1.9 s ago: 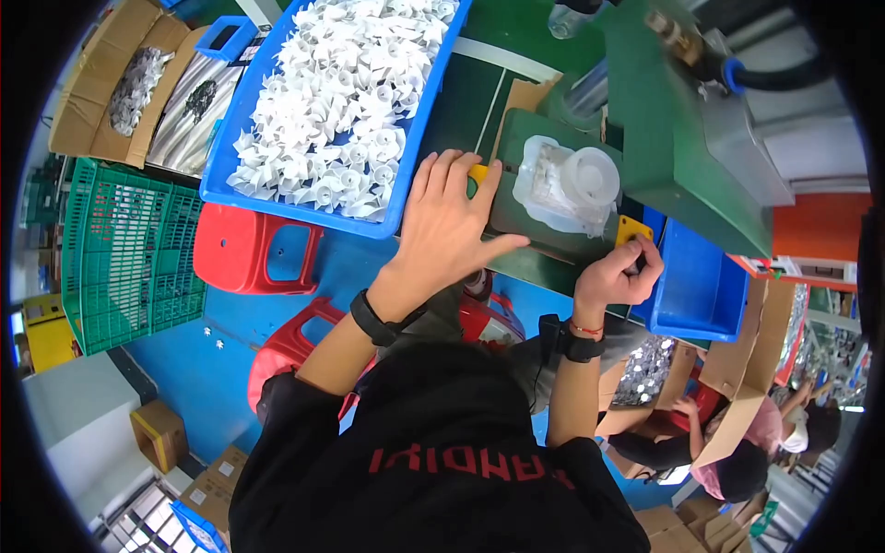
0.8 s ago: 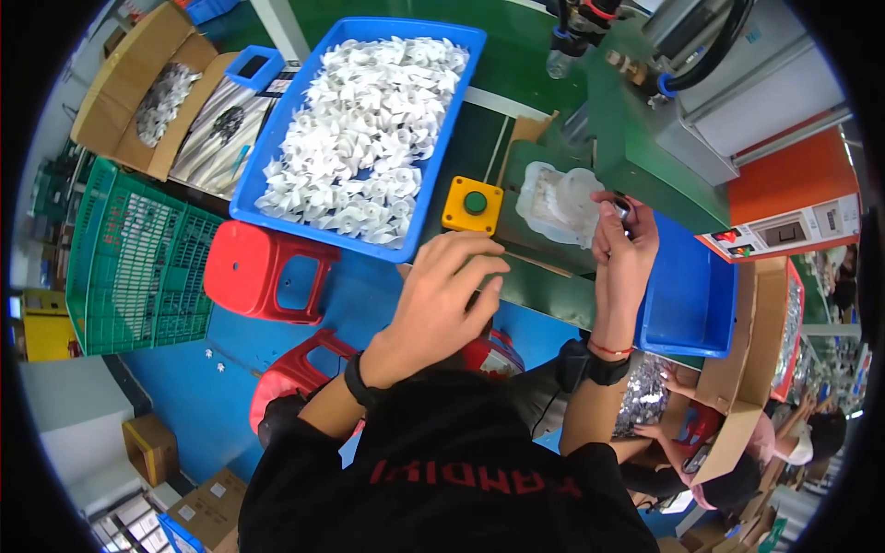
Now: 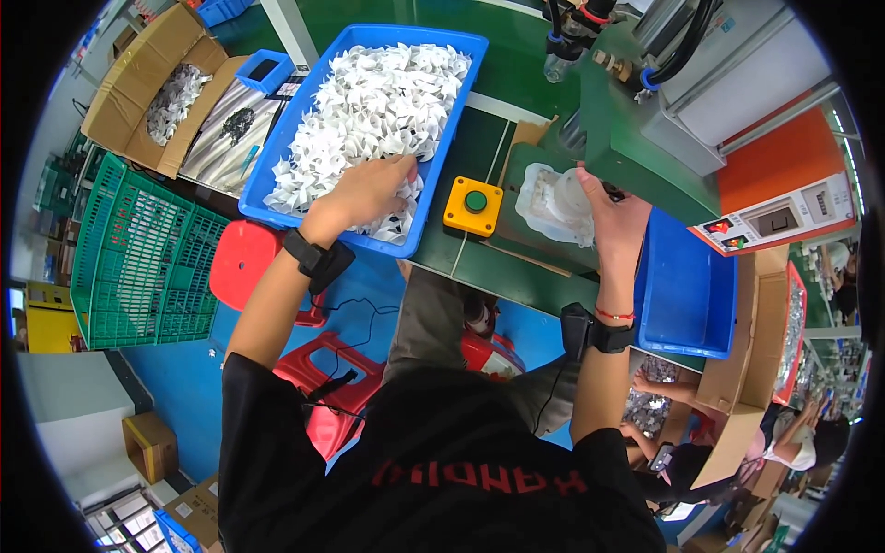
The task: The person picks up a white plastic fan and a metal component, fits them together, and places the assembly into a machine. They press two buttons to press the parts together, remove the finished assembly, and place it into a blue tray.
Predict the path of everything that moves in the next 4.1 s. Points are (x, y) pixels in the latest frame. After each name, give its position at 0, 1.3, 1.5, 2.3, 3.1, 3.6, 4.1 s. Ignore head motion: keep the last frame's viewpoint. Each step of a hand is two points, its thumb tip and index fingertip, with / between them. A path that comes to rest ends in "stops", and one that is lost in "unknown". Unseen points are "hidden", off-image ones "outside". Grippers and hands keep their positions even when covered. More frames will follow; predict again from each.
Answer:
white plastic fan: (409, 176) hidden hidden (573, 193) (558, 186) (602, 256) (703, 295)
small metal rings: (611, 192) (592, 317) (595, 295) (625, 346) (621, 367) (624, 405) (639, 329)
left hand: (399, 201)/(412, 173) (542, 219)/(576, 189) (531, 232)/(566, 202) (556, 195)/(558, 174) (555, 187)/(555, 158) (609, 270)/(614, 244) (603, 272)/(611, 249)
right hand: (586, 170)/(595, 164) (588, 302)/(603, 281) (593, 278)/(624, 252) (607, 323)/(638, 301) (615, 348)/(632, 339) (642, 389)/(642, 389) (625, 321)/(641, 312)

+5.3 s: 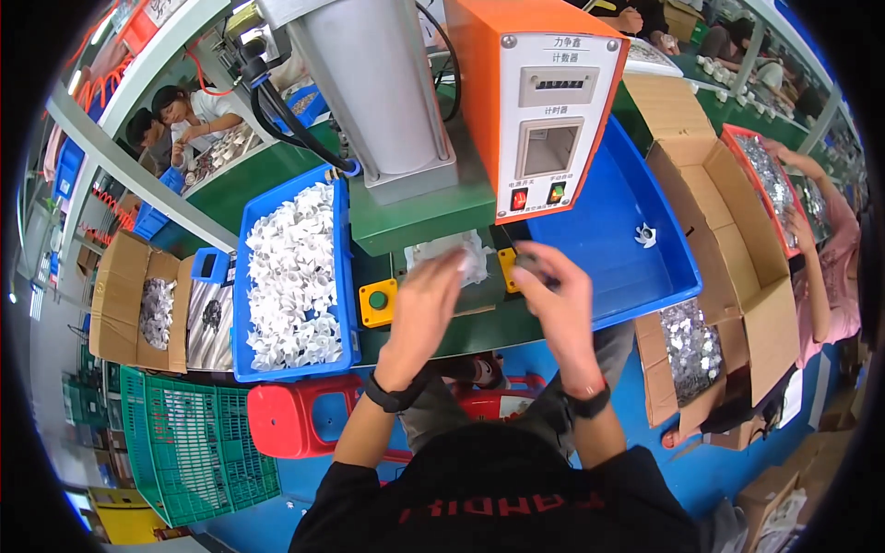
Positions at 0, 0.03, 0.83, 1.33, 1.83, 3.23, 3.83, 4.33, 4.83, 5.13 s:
white plastic fan: (463, 260) (454, 260) (440, 247) stops
small metal rings: (532, 267) (513, 256) hidden hidden hidden hidden hidden hidden hidden hidden
thin black cable: (545, 291) (545, 291) (545, 291) (545, 291) (545, 291) (545, 291) (586, 338) (594, 334) (573, 295) (576, 291)
left hand: (479, 289)/(489, 262) (466, 284)/(473, 258) (403, 314)/(394, 291) (418, 295)/(403, 272) (433, 288)/(414, 262) (522, 231)/(516, 225) (516, 231)/(509, 230) (503, 228)/(496, 224) (437, 163)/(441, 165) (444, 161)/(450, 162)
right hand: (529, 278)/(531, 255) (511, 267)/(513, 247) (540, 267)/(533, 247) (533, 273)/(532, 248) (520, 294)/(521, 255) (572, 342)/(577, 337) (571, 341)/(575, 334) (577, 339)/(583, 328) (592, 284)/(581, 288) (595, 286)/(583, 289)

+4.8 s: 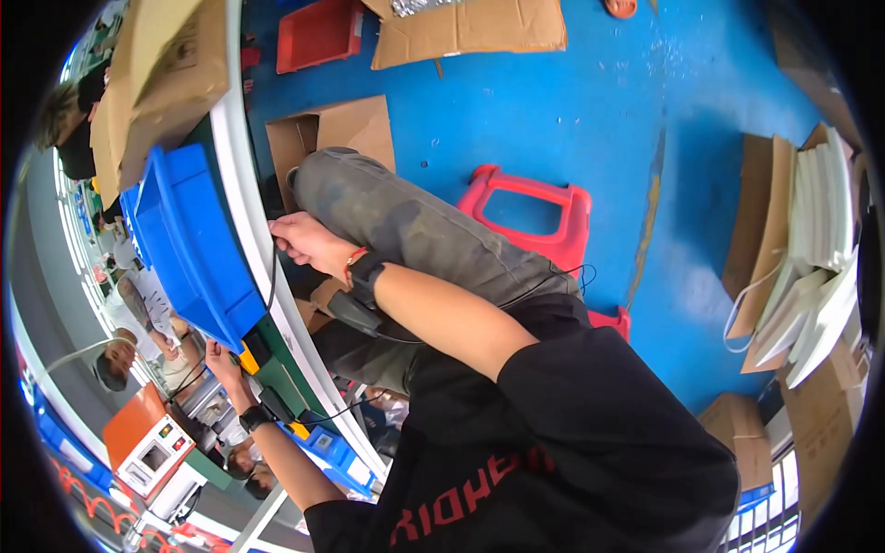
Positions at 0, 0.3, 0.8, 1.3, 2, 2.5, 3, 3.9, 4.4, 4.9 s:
white plastic fan: (240, 412) (240, 412) (240, 412) (240, 412) (240, 412) (240, 412) (248, 401) (246, 362) (177, 257) (177, 257)
small metal rings: hidden hidden hidden hidden hidden hidden hidden (302, 318) (261, 363) (235, 391)
thin black cable: (274, 263) (267, 263) (269, 259) (273, 282) stops
left hand: (224, 338)/(225, 334) (216, 347)/(215, 341) (216, 351)/(212, 344) (205, 342)/(212, 343) (237, 339)/(231, 335) (321, 427)/(313, 426) (262, 400)/(255, 403) (248, 386)/(251, 397) (287, 428)/(278, 426) (328, 427)/(310, 427)
right hand: (270, 221)/(274, 240) (269, 222)/(273, 240) (268, 226)/(271, 242) (305, 251)/(300, 245) (359, 231)/(356, 233) (339, 330)/(327, 328) (282, 343)/(251, 329) (292, 320)/(280, 293) (255, 366)/(248, 348) (240, 402)/(236, 397)

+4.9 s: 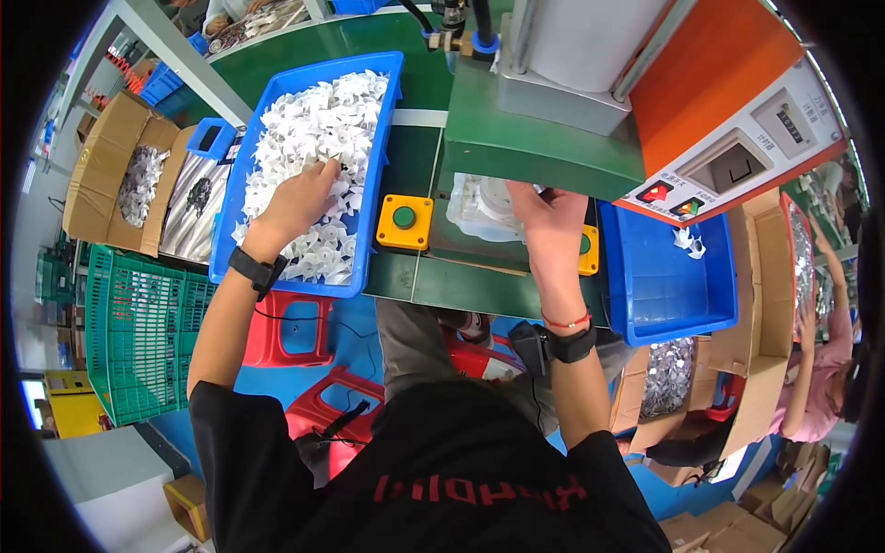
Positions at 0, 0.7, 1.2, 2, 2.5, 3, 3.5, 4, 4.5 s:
white plastic fan: hidden (295, 163) (475, 189) (511, 193) (511, 193) (511, 193) (491, 196) (674, 267) (704, 268)
white plastic fan: hidden hidden hidden (488, 198) (459, 207) (427, 217) (532, 234) (613, 252) hidden
small metal rings: (542, 191) (579, 281) (567, 303) (578, 303) (568, 296) (576, 302) (564, 319) (590, 336) (549, 200)
left hand: (334, 199)/(339, 170) (309, 171)/(300, 161) (470, 199)/(455, 173) (491, 215)/(479, 185) (397, 251)/(398, 231) (457, 218)/(451, 195) (511, 194)/(500, 173) (627, 268)/(629, 226) (506, 195)/(499, 171)
right hand: (512, 174)/(517, 164) (568, 272)/(576, 250) (558, 296)/(564, 278) (565, 287)/(576, 262) (561, 285)/(588, 246) (568, 291)/(589, 259) (556, 324)/(566, 302) (574, 340)/(589, 317) (521, 196)/(537, 172)

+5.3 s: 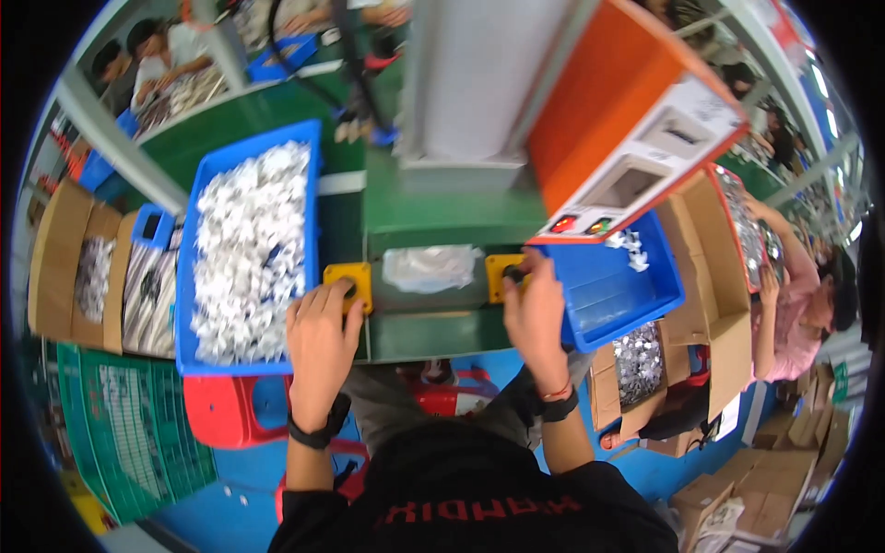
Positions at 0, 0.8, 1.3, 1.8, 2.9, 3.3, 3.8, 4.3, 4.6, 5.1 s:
white plastic fan: hidden (429, 251) (414, 248) (591, 260) (611, 225) stops
white plastic fan: hidden hidden hidden hidden (260, 234) (423, 249) hidden hidden hidden (389, 256)
small metal rings: hidden (584, 305) (579, 293) (612, 306) (448, 245) hidden hidden hidden hidden hidden
left hand: (361, 309)/(352, 289) (437, 256)/(423, 231) (435, 251)/(426, 229) (583, 290)/(576, 271) (280, 245)/(276, 225) (429, 271)/(424, 229) (410, 299)/(398, 260) (364, 311)/(352, 284) (393, 272)/(376, 247) (414, 253)/(389, 246)
right hand: (515, 284)/(528, 255) (572, 297)/(580, 284) (584, 296)/(589, 284) (618, 305)/(625, 302) (433, 244)/(443, 222) (478, 275)/(491, 251) (500, 307)/(510, 283) (497, 320)/(506, 289) (595, 312)/(612, 284) (682, 302)/(690, 293)

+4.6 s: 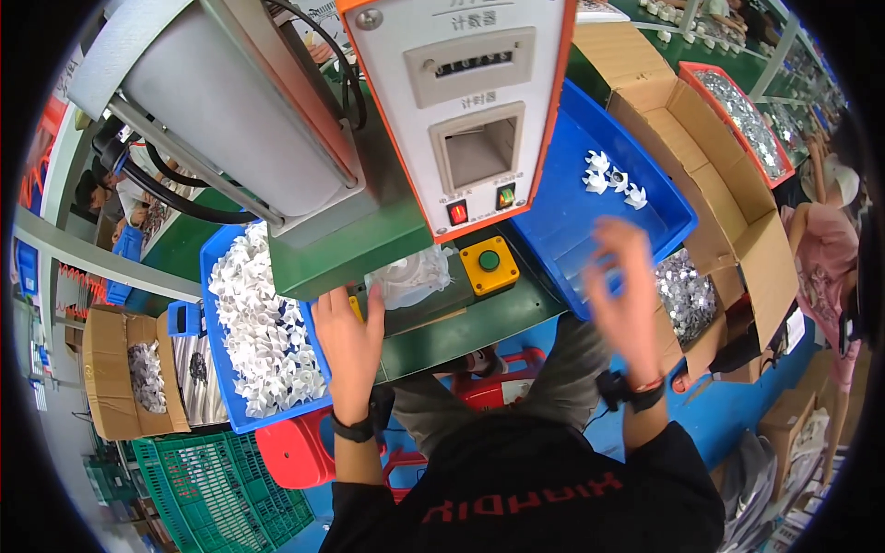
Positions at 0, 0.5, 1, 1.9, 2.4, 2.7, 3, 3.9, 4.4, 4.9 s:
white plastic fan: hidden (379, 273) (474, 262) (618, 241) stops
stack of metal rings: hidden hidden hidden hidden hidden hidden hidden (635, 241) (548, 295) (518, 322)
left hand: (381, 290)/(358, 272) (397, 265)/(372, 265) (483, 278)/(462, 273) (560, 280)/(563, 262) (565, 280)/(568, 266) (566, 279)/(567, 266) (571, 277)/(572, 267) (625, 269)/(631, 261) (532, 309)/(540, 287) (512, 332)/(516, 306)
right hand: (594, 270)/(601, 234) (706, 224)/(711, 212) (700, 230)/(706, 221) (629, 174)/(619, 155) (622, 145)/(612, 137) (620, 152)/(610, 136) (627, 150)/(620, 141) (630, 247)/(629, 220) (607, 268)/(596, 243) (545, 309)/(531, 296)

